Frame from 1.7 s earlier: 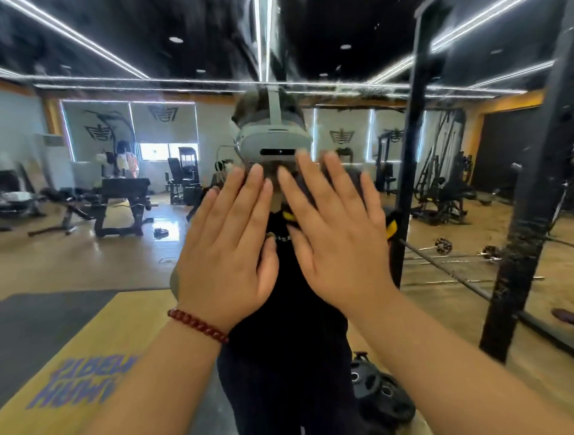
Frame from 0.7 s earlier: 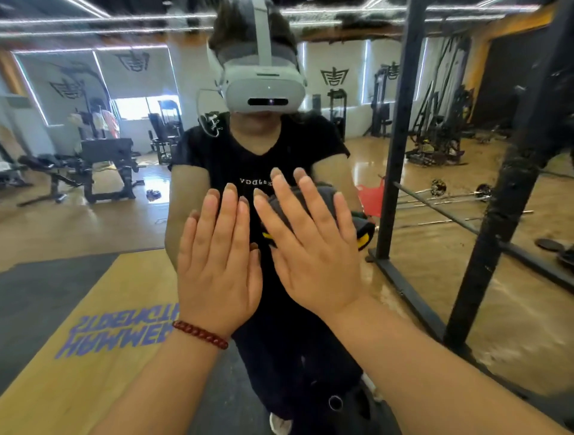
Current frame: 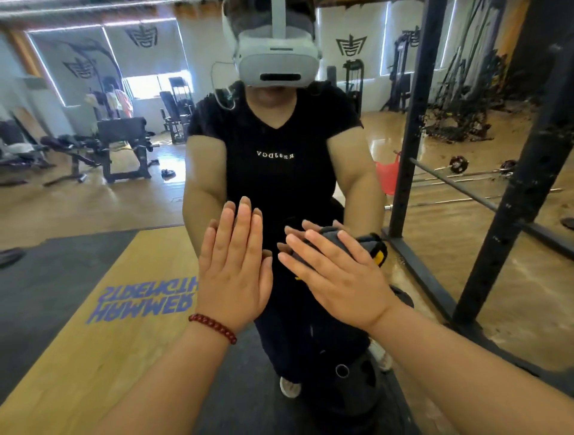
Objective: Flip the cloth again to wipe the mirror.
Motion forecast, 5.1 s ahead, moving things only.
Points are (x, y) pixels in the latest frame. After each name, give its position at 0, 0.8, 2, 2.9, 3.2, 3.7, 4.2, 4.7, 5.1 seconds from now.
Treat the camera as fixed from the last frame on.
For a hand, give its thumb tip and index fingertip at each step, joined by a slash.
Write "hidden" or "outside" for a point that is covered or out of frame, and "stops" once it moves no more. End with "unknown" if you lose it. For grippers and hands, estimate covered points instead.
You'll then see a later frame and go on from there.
grey and yellow cleaning cloth: (337, 249) (325, 263) (316, 310) (312, 367) (318, 382) (316, 396) (319, 412) (320, 432) outside
left hand: (268, 252)/(256, 209) (262, 273)/(255, 239) (272, 314)/(263, 290) (277, 367)/(273, 347) (280, 376)/(272, 360) (283, 396)/(274, 379) (291, 413)/(281, 406) (295, 434)/(286, 426) outside/(288, 432)
right hand: (308, 265)/(284, 242) (295, 282)/(270, 260) (293, 318)/(280, 299) (293, 372)/(284, 352) (300, 384)/(293, 371) (299, 400)/(290, 389) (306, 415)/(296, 406) (308, 433)/(301, 426) outside/(304, 433)

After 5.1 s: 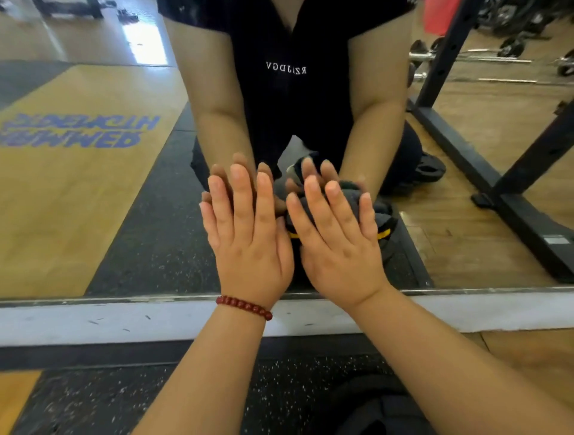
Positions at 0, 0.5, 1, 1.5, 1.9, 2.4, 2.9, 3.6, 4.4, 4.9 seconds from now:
grey and yellow cleaning cloth: (341, 215) (388, 217) (461, 208) (502, 183) (553, 155) outside outside outside hidden outside
left hand: (276, 212)/(254, 169) (308, 238)/(277, 194) (367, 224)/(373, 166) (397, 208)/(409, 142) (422, 157)/(472, 68) (427, 154)/(476, 68) (417, 82)/outside (419, 79)/outside outside outside
right hand: (307, 224)/(300, 188) (350, 227)/(372, 189) (417, 205)/(488, 165) (489, 166)/(558, 146) (509, 143)/outside (521, 88)/outside (492, 82)/(486, 4) outside unknown

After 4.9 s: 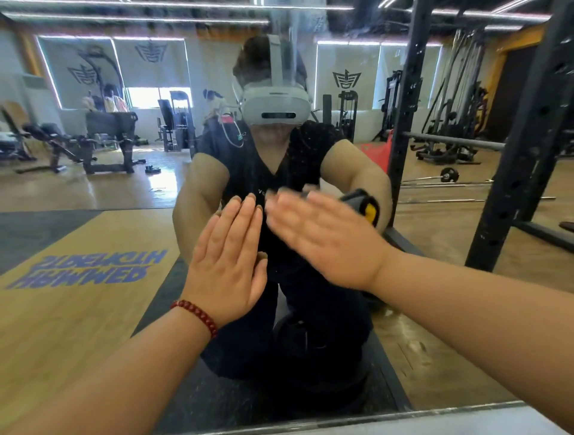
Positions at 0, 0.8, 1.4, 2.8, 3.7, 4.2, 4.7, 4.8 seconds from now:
grey and yellow cleaning cloth: (336, 213) (346, 165) (344, 165) (318, 140) (330, 122) (336, 18) outside (351, 25)
left hand: (262, 249)/(254, 202) (260, 218)/(253, 166) (324, 146)/(315, 94) (344, 156)/(356, 119) (353, 150)/(382, 115) (362, 44)/(376, 6) outside (383, 61)/(403, 16)
right hand: (299, 228)/(271, 205) (302, 160)/(294, 112) (353, 155)/(388, 81) (397, 138)/(397, 90) (414, 80)/(414, 20) (416, 82)/(440, 5) stops

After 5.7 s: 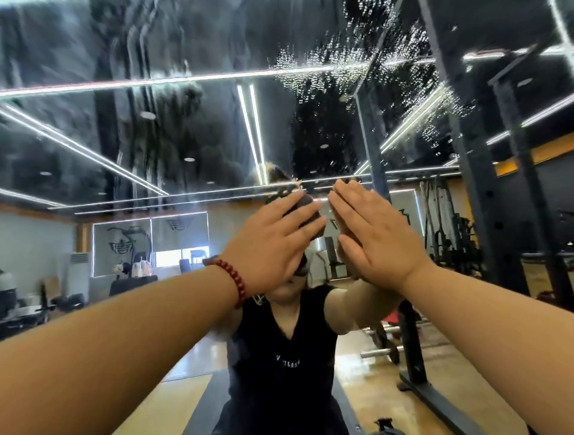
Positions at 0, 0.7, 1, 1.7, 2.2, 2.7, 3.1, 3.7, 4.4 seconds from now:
grey and yellow cleaning cloth: (287, 222) (271, 158) (270, 158) (276, 118) (267, 79) (262, 26) outside outside outside
left hand: (301, 244)/(310, 218) (291, 174)/(298, 149) (285, 171)/(296, 145) (294, 140)/(303, 114) (287, 84)/(298, 66) (274, 42)/(273, 11) outside outside outside
right hand: (339, 233)/(333, 192) (338, 231)/(335, 188) (339, 232)/(334, 189) (326, 116)/(320, 80) (329, 117)/(321, 81) (339, 48)/(324, 34) outside outside outside

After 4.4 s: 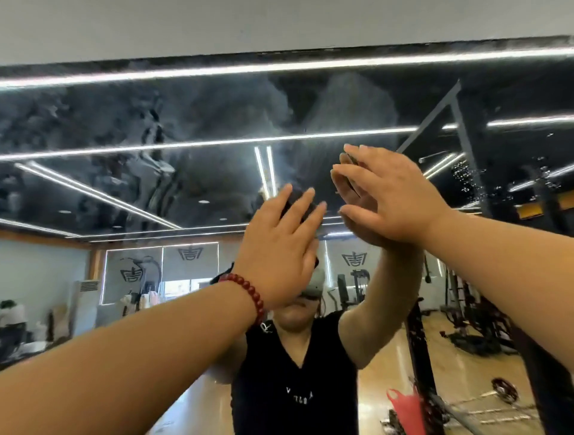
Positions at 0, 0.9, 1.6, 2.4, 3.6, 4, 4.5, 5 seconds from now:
grey and yellow cleaning cloth: (283, 222) (305, 153) (294, 110) (323, 88) (401, 122) (407, 132) (415, 151) (395, 181)
left hand: (317, 236)/(317, 202) (323, 164)/(336, 133) (304, 109)/(312, 83) (335, 80)/(344, 60) (416, 114)/(431, 89) (428, 121)/(435, 94) (435, 156)/(443, 130) (416, 192)/(422, 166)
right hand: (342, 206)/(337, 168) (344, 196)/(349, 150) (355, 178)/(372, 134) (393, 163)/(390, 119) (440, 166)/(436, 136) (440, 166)/(439, 131) (446, 168)/(441, 132) (438, 198)/(441, 152)

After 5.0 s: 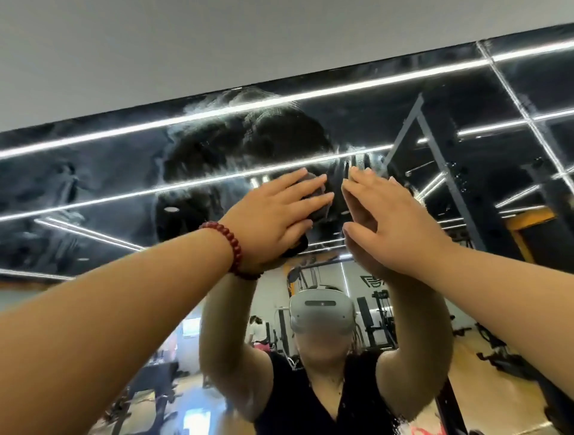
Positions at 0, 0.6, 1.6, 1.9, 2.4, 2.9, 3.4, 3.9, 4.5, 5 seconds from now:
grey and yellow cleaning cloth: (294, 208) (242, 170) (234, 200) (247, 219) (217, 239) (196, 255) (194, 289) (240, 320) outside outside
left hand: (311, 218)/(325, 189) (254, 167)/(264, 140) (251, 196)/(256, 166) (266, 220)/(270, 193) (241, 241)/(237, 210) (219, 247)/(212, 217) (215, 280)/(202, 250) (268, 317)/(256, 281) outside/(379, 407) outside
right hand: (341, 221)/(340, 173) (342, 228)/(340, 181) (343, 236)/(341, 191) (342, 247)/(339, 202) (349, 296)/(343, 243) (351, 333)/(344, 273) (348, 361)/(346, 292) (380, 397)/(358, 335) outside/(377, 372) outside

